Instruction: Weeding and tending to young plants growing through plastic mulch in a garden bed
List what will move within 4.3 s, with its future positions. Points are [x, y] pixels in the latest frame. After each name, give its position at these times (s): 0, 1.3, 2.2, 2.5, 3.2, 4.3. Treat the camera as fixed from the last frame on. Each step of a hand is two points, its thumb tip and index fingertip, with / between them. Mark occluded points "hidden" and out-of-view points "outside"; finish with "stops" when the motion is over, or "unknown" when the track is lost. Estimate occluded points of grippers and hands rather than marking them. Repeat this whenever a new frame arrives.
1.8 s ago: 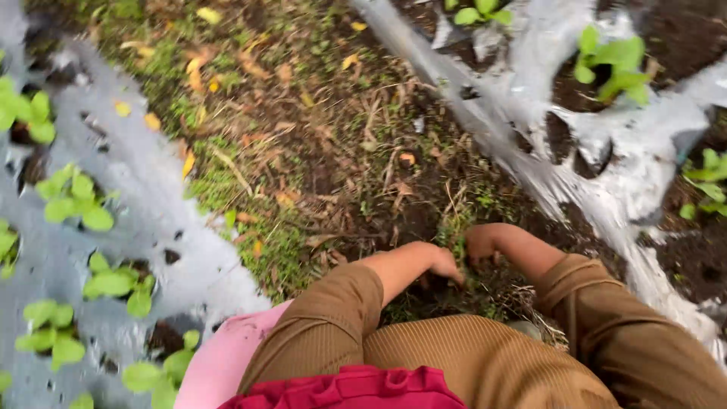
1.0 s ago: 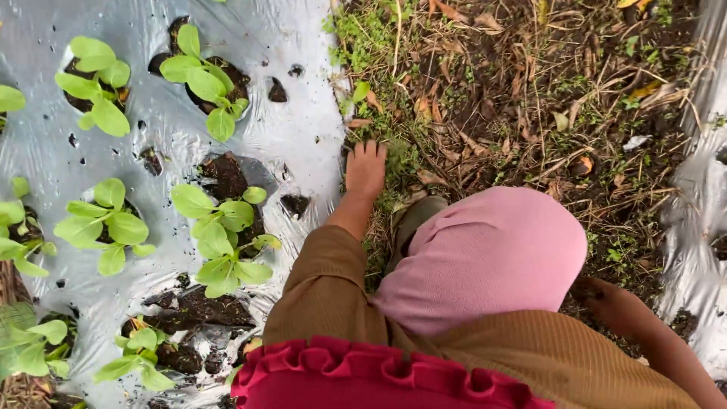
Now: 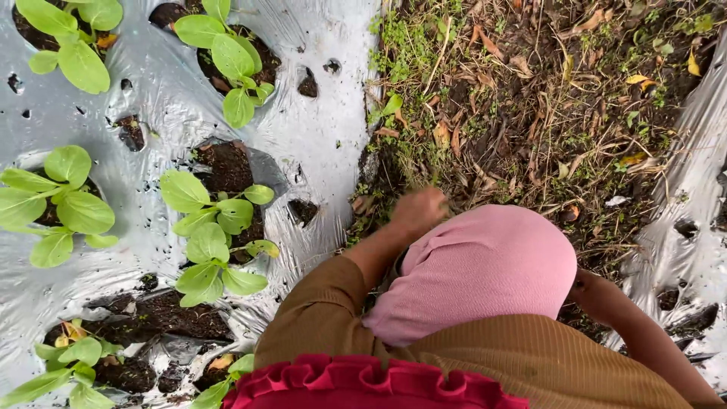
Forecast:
small yellow fallen leaf: hidden [374, 117] hidden hidden [333, 162] [371, 168]
left hand: [448, 203]/[440, 208] [406, 144]/[410, 128] [353, 167]/[342, 109] [348, 158]/[347, 103] [378, 171]/[363, 144] [443, 175]/[427, 159]
right hand: [566, 289]/[566, 278] [539, 288]/[536, 271] [630, 78]/[611, 62] [533, 29]/[520, 24] [482, 18]/[465, 19] [501, 72]/[483, 84]

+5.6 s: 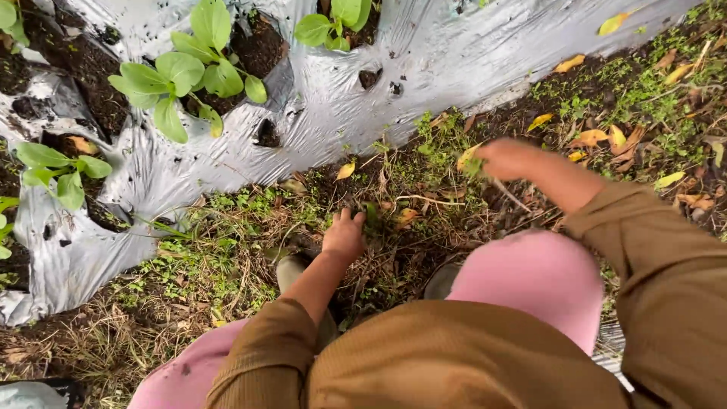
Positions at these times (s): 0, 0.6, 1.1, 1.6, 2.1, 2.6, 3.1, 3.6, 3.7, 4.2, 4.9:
small yellow fallen leaf: [345, 170] [345, 170] [345, 170] [345, 170] [345, 170] [345, 170] [345, 170] [345, 170] [345, 170] [356, 213] [401, 234]
bunch of weeds and dry grass: [250, 210] [250, 210] [250, 210] [250, 210] [250, 210] [250, 210] [250, 210] [268, 221] [318, 257] [242, 223] [217, 217]
left hand: [363, 239]/[361, 220] [374, 267]/[370, 270] [345, 231]/[347, 210] [362, 268]/[364, 268] [315, 208]/[316, 205] [324, 226]/[325, 209] [342, 272]/[337, 276] [301, 240]/[301, 237] [346, 289]/[347, 294] [310, 215]/[312, 209] [248, 240]/[255, 234]
right hand: [484, 169]/[472, 160] [422, 245]/[423, 248] [413, 231]/[409, 221] [403, 216]/[402, 208] [413, 197]/[419, 202] [438, 146]/[450, 148] [371, 208]/[376, 210] [341, 219]/[343, 220] [380, 251]/[381, 255] [362, 233]/[358, 239] [365, 202]/[368, 187]

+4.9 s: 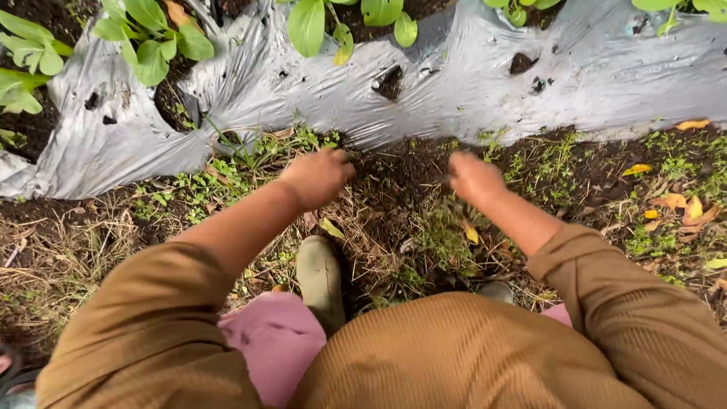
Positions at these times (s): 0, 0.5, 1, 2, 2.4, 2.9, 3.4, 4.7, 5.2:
bunch of weeds and dry grass: [304, 148] [306, 157] [307, 175] [292, 168] [324, 179] [340, 180] [362, 194] [302, 203] [317, 204]
left hand: [336, 183]/[341, 180] [277, 170]/[270, 158] [321, 209]/[325, 205] [247, 175]/[244, 161] [284, 204]/[289, 200] [278, 152]/[273, 154] [299, 194]/[294, 185] [213, 202]/[190, 210] [178, 186]/[156, 196]
right hand: [453, 187]/[457, 173] [485, 139]/[499, 138] [329, 155]/[304, 148] [377, 230]/[384, 232] [298, 135]/[320, 131] [327, 170]/[346, 170] [365, 211]/[364, 205] [381, 111]/[410, 107] [378, 110]/[407, 100]

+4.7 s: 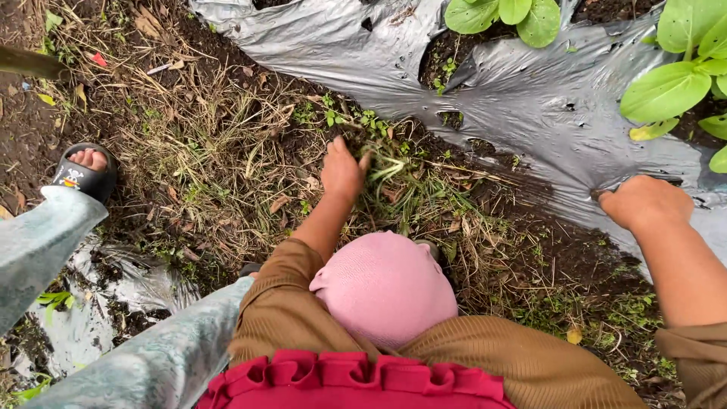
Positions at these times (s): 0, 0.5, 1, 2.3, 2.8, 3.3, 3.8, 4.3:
left hand: [372, 155]/[344, 145] [352, 118]/[324, 111] [370, 133]/[363, 113] [421, 84]/[435, 67] [444, 73]/[446, 67] [417, 79]/[417, 72] [548, 158]/[612, 84] [543, 117]/[589, 76]
right hand: [603, 194]/[628, 208] [602, 193]/[632, 200] [603, 194]/[627, 198] [599, 193]/[621, 203] [597, 194]/[612, 207] [598, 201]/[605, 205] [678, 120]/[710, 95] [640, 106]/[650, 98]

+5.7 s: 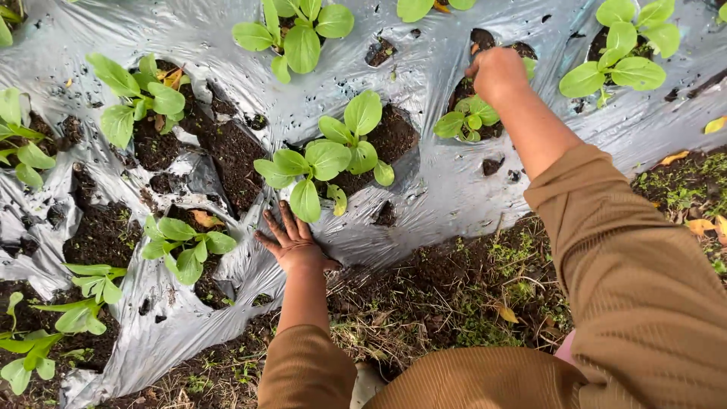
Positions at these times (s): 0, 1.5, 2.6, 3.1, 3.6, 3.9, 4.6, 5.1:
clump of small green weeds with soil: hidden [672, 190] [672, 190] [672, 190] [708, 168] [679, 190] [675, 184] [581, 218]
left hand: [337, 270]/[298, 214] [336, 263]/[297, 213] [488, 221]/[439, 160] [485, 218]/[432, 161] [480, 215]/[430, 160] [483, 217]/[431, 161] [483, 215]/[428, 160] [489, 220]/[438, 162]
right hand: [487, 79]/[467, 76] [568, 219]/[574, 221] [560, 234]/[557, 241] [635, 191]/[659, 180] [674, 175]/[687, 163] [651, 213]/[682, 195] [663, 205]/[678, 183] [559, 237]/[577, 215]

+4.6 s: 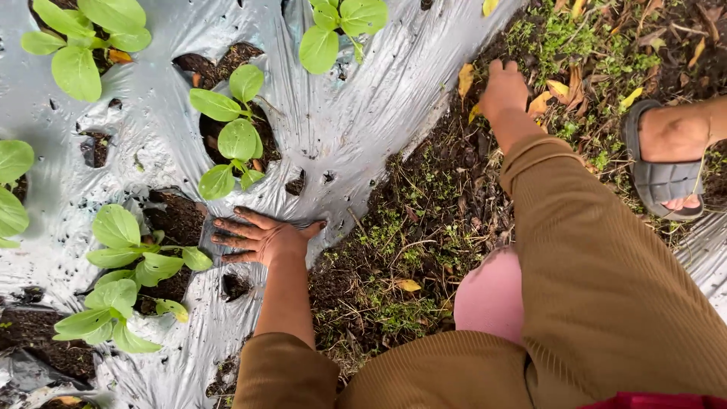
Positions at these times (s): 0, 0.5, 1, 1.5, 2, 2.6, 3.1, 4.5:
clump of small green weeds with soil: [491, 77] [424, 162] [486, 185] [481, 185] [469, 179] [465, 179] [452, 149] hidden
left hand: [324, 223]/[231, 211] [330, 228]/[236, 213] [327, 231]/[236, 217] [327, 231]/[235, 218] [329, 227]/[235, 215] [324, 228]/[230, 214] [328, 230]/[233, 213] outside
right hand: [490, 106]/[493, 75] [413, 193]/[418, 163] [505, 184]/[490, 168] [504, 211]/[506, 188] [489, 180]/[486, 158] [482, 165]/[462, 146] [465, 156]/[468, 129] [289, 246]/[280, 209]

